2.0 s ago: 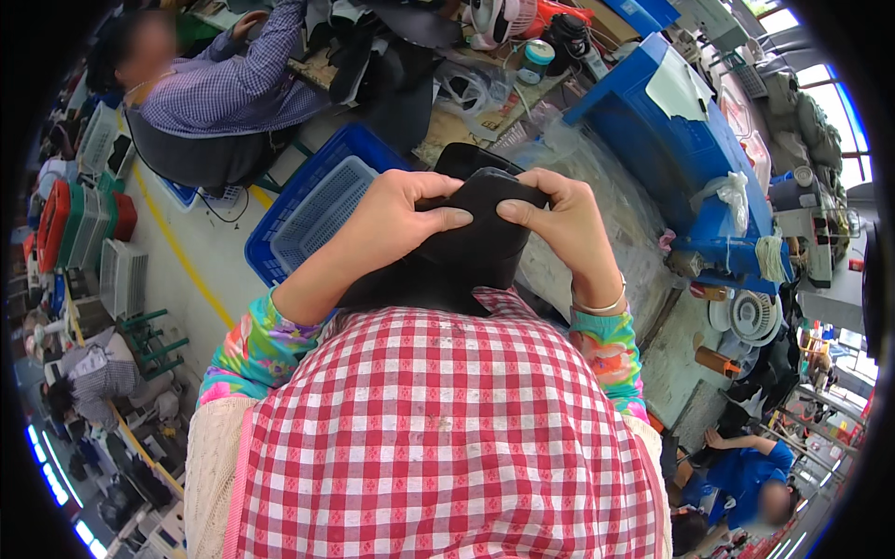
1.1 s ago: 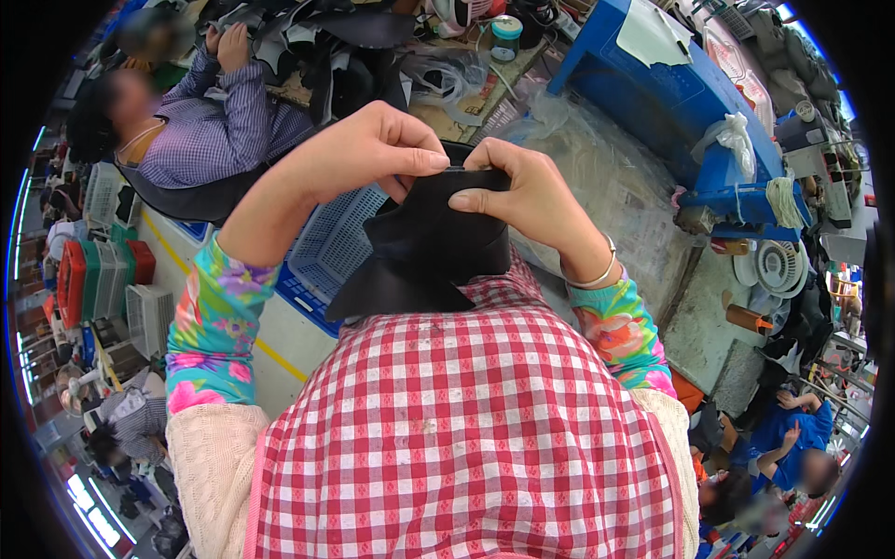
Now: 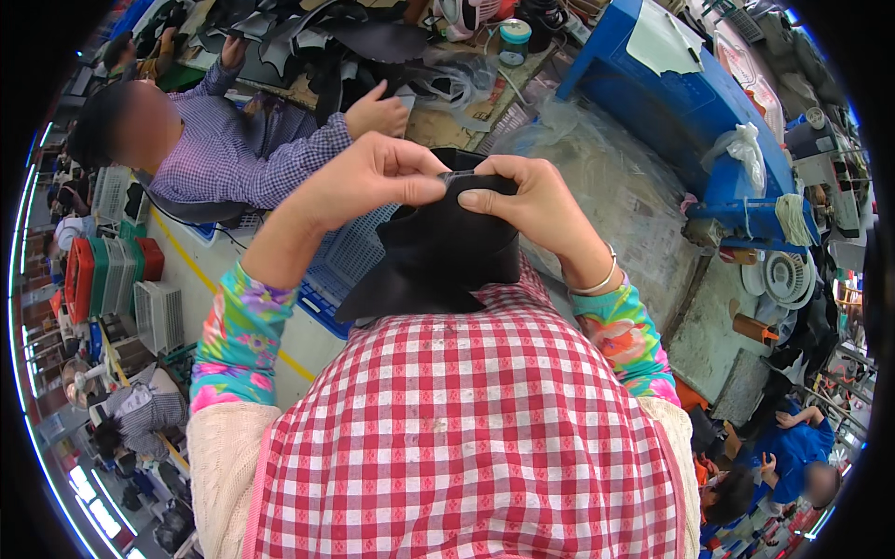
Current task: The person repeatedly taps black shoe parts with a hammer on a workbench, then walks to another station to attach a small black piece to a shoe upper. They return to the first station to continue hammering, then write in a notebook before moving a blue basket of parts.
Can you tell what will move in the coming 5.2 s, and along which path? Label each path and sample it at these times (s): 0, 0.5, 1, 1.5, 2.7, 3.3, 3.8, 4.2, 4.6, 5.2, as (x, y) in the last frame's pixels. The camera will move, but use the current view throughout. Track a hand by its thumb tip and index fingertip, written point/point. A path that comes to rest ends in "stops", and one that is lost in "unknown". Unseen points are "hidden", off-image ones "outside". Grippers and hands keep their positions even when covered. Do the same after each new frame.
black leather shoe upper: (447, 245) (447, 246) (449, 248) (449, 246) (303, 317) (287, 439) (305, 512) (288, 543) (302, 554) (281, 556)
left hand: (441, 186)/(453, 184) (440, 225)/(442, 211) (442, 227)/(445, 208) (441, 216)/(441, 210) (341, 359)/(330, 339) (340, 462)/(295, 459) (343, 514)/(302, 519) (309, 545)/(296, 541) (302, 557)/(301, 555) outside/(268, 557)
right hand: (467, 203)/(474, 190) (472, 190)/(477, 182) (482, 199)/(482, 187) (477, 196)/(482, 186) (387, 323)/(350, 332) (359, 421)/(336, 448) (323, 494)/(318, 511) (289, 533)/(285, 545) (290, 551)/(285, 548) (272, 553)/(266, 548)

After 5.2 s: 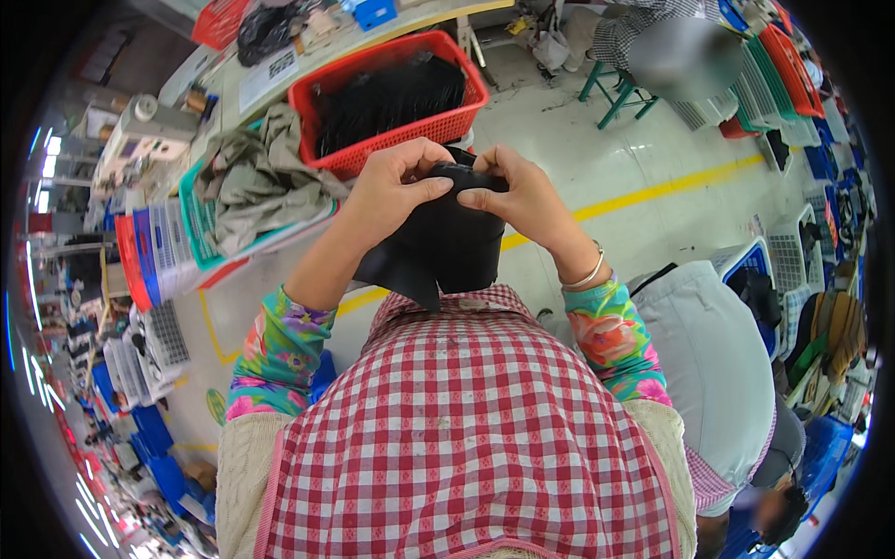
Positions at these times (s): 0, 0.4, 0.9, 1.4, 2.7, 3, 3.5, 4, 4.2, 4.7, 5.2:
black leather shoe upper: (447, 235) (499, 126) (613, 67) (746, 137) (831, 208) (845, 201) (857, 188) hidden hidden (865, 240) hidden
left hand: (449, 188)/(454, 169) (511, 64)/(511, 75) (635, 39)/(634, 42) (760, 142)/(757, 142) (817, 149)/(817, 148) (812, 139)/(809, 138) (852, 181)/(853, 179) (859, 199)/(858, 200) (861, 205)/(860, 208) (864, 230)/(862, 233) unknown
right hand: (463, 198)/(477, 179) (516, 100)/(527, 88) (632, 58)/(634, 57) (771, 155)/(766, 156) (838, 220)/(837, 222) (850, 212)/(848, 215) unknown

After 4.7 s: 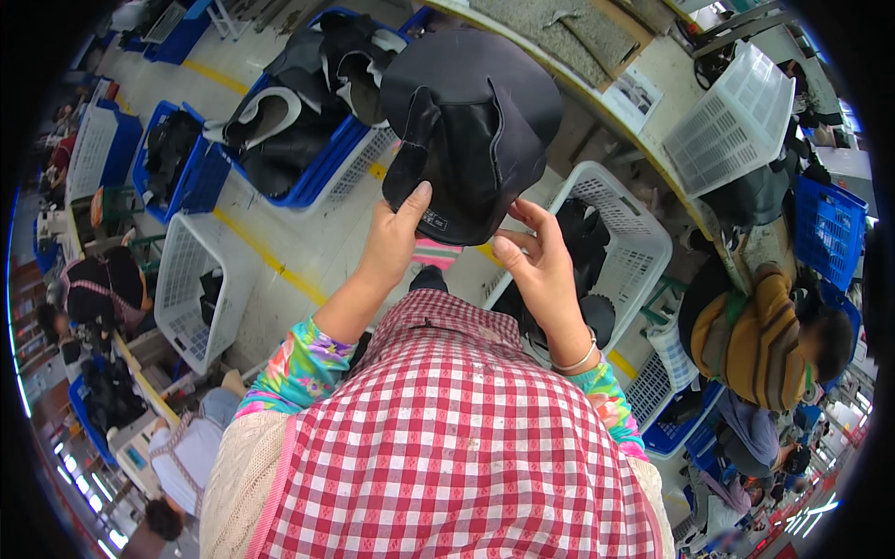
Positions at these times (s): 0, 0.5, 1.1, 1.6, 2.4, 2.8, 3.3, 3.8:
black leather shoe upper: (468, 133) (491, 157) (561, 80) (578, 30) outside outside outside (551, 2)
wooden-handled hammer: (578, 36) (578, 36) (578, 36) (577, 30) (578, 63) (600, 63) (576, 31) (588, 29)
left hand: (427, 185)/(433, 168) (453, 106)/(455, 120) (536, 21)/(529, 34) outside/(532, 4) outside outside outside outside
right hand: (502, 239)/(517, 208) (520, 91)/(517, 57) (536, 37)/(542, 36) (591, 15)/(581, 19) (600, 74)/(608, 68) (612, 67)/(613, 71) (586, 31)/(596, 36) (589, 33)/(600, 40)

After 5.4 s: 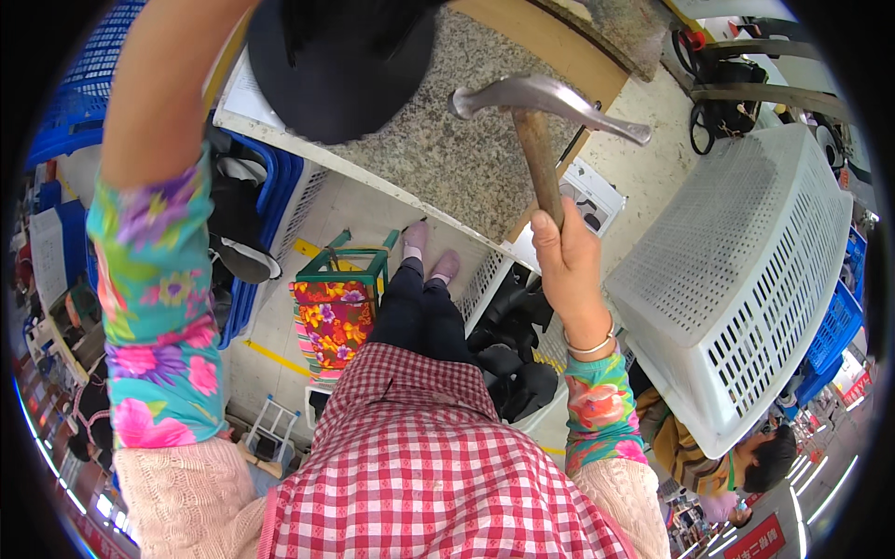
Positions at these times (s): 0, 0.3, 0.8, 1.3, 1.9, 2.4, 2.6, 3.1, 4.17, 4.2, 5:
black leather shoe upper: (343, 59) (421, 69) (441, 68) (460, 72) (438, 90) (434, 103) (435, 103) (408, 71) (135, 283) (132, 284) (146, 264)
wooden-handled hammer: (538, 154) (530, 133) (528, 106) (516, 108) (532, 84) (499, 101) (491, 107) (541, 147) (485, 88) (474, 74) (479, 79)
left hand: outside (518, 41)/(546, 9) (446, 45)/outside (428, 98)/(422, 28) (435, 84)/(413, 25) (432, 76)/(413, 26) (435, 73)/(415, 22) (398, 129)/(382, 63) (198, 270)/(169, 257) (195, 275)/(167, 260) (261, 176)/(266, 194)
right hand: (528, 215)/(543, 218) (529, 182)/(549, 195) (527, 146)/(545, 162) (520, 147)/(539, 159) (528, 118)/(549, 131) (510, 138)/(534, 143) (501, 145)/(525, 150) (539, 189)/(541, 194) (497, 122)/(500, 77) (484, 118)/(481, 70) (389, 44)/(390, 40)

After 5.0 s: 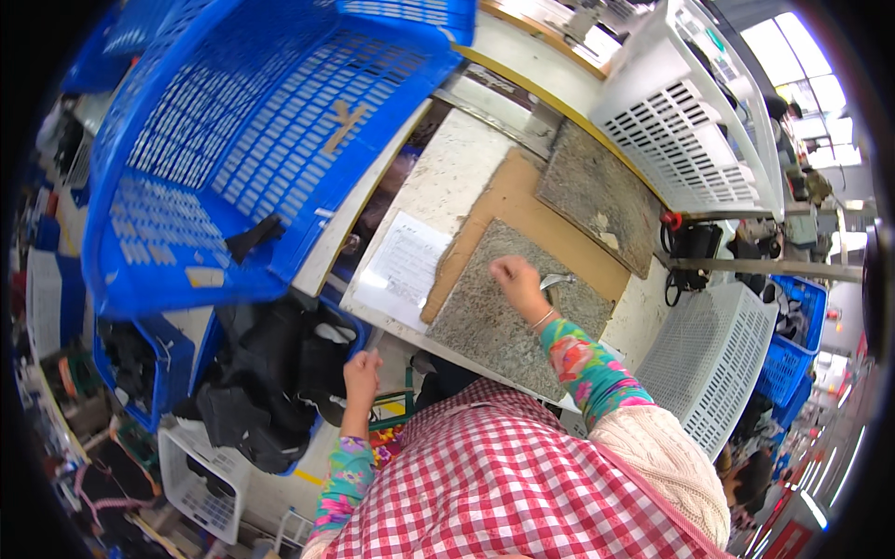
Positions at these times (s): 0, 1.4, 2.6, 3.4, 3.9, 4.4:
white lined notebook: hidden (497, 181) (604, 359) (565, 368) (559, 367) (567, 343)
left hand: (374, 351)/(379, 366) (443, 155)/(474, 165) (606, 357)/(606, 343) (581, 358)/(568, 354) (574, 353)/(562, 351) (559, 360)/(554, 366)
right hand: (494, 269)/(494, 265) (504, 237)/(517, 225) (615, 378)/(590, 349) (573, 376)/(575, 372) (567, 379)/(572, 370) (560, 378)/(566, 344)

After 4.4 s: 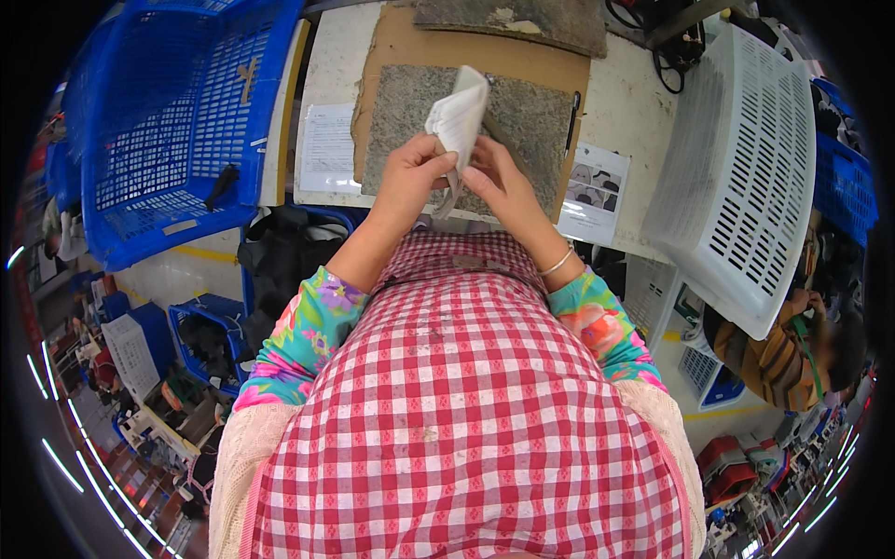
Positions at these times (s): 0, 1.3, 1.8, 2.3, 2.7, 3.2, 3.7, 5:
white lined notebook: (457, 133) (462, 173) (462, 177) (476, 165) (448, 169) (438, 165) (436, 164) (418, 162)
black pen: (572, 120) (572, 120) (572, 120) (572, 120) (572, 120) (572, 120) (587, 119) (478, 111)
left hand: (453, 155)/(452, 164) (463, 138)/(469, 158) (455, 140)/(460, 146) (432, 134)/(442, 140) (363, 125)/(366, 128) (447, 175)/(455, 146) (449, 178)/(455, 146) (438, 162)/(431, 129)
right hand: (464, 175)/(476, 138) (482, 156)/(471, 166) (478, 163)/(473, 169) (512, 140)/(492, 156) (524, 138)/(505, 149) (495, 141)/(488, 153) (581, 136)/(592, 142) (468, 96)/(473, 95)

